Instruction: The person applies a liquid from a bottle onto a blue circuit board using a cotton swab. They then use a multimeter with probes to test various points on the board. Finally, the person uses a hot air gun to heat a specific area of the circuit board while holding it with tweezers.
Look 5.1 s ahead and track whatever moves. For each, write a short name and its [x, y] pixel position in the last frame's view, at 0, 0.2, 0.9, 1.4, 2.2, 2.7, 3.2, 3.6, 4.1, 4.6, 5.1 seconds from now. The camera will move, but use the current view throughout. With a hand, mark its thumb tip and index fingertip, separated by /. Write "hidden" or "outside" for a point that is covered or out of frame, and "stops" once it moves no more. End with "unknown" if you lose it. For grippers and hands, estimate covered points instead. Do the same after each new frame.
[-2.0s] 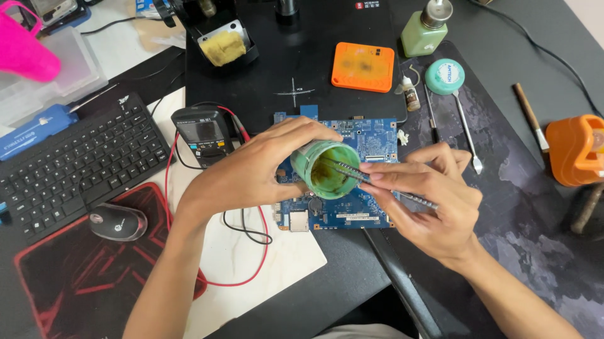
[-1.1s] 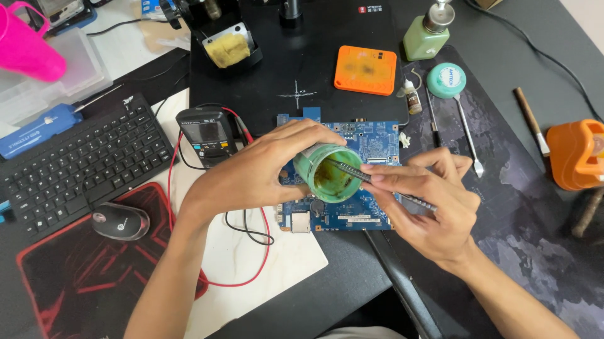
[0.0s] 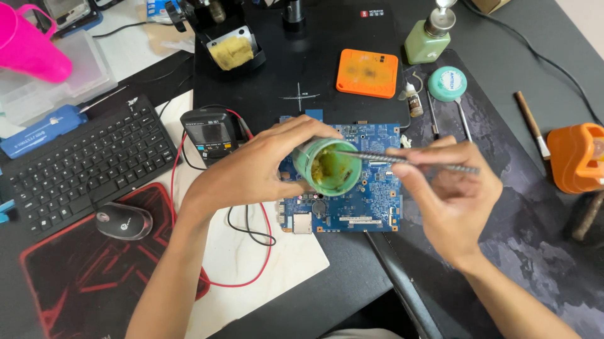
green jar of flux paste: [328, 166] [329, 158] [297, 80] [295, 64] [294, 49] stops
slim metal tool with textured handle: [406, 161] [408, 150] [424, 110] [424, 113] [408, 121] [397, 125] [406, 126] [399, 128] stops
black hot air gun with orange collar: hidden hidden outside outside outside outside [229, 13] [248, 50] [258, 71] [254, 66] [255, 67]
left hand: [312, 193]/[339, 141] [317, 190]/[338, 135] [313, 98]/[286, 75] [313, 82]/[284, 59] outside unknown
right hand: [401, 168]/[416, 159] [411, 157]/[425, 147] [431, 115]/[437, 107] [429, 118]/[435, 110] [413, 128]/[418, 120] [403, 131]/[408, 121] [408, 128]/[417, 119] [401, 133]/[409, 126] stops

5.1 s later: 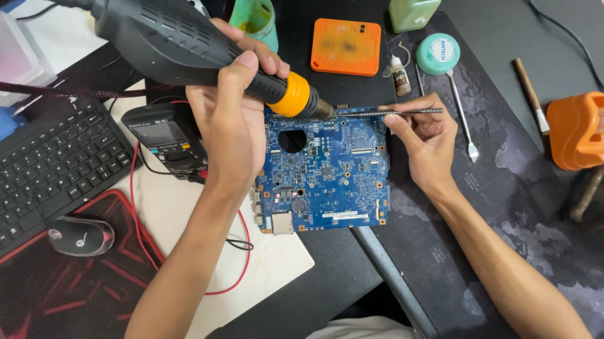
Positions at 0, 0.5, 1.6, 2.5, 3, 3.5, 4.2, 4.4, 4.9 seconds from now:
black hot air gun with orange collar: [203, 55] [206, 55] [207, 56] [207, 56] [211, 56] [210, 54] [209, 54] [212, 54] [219, 58]

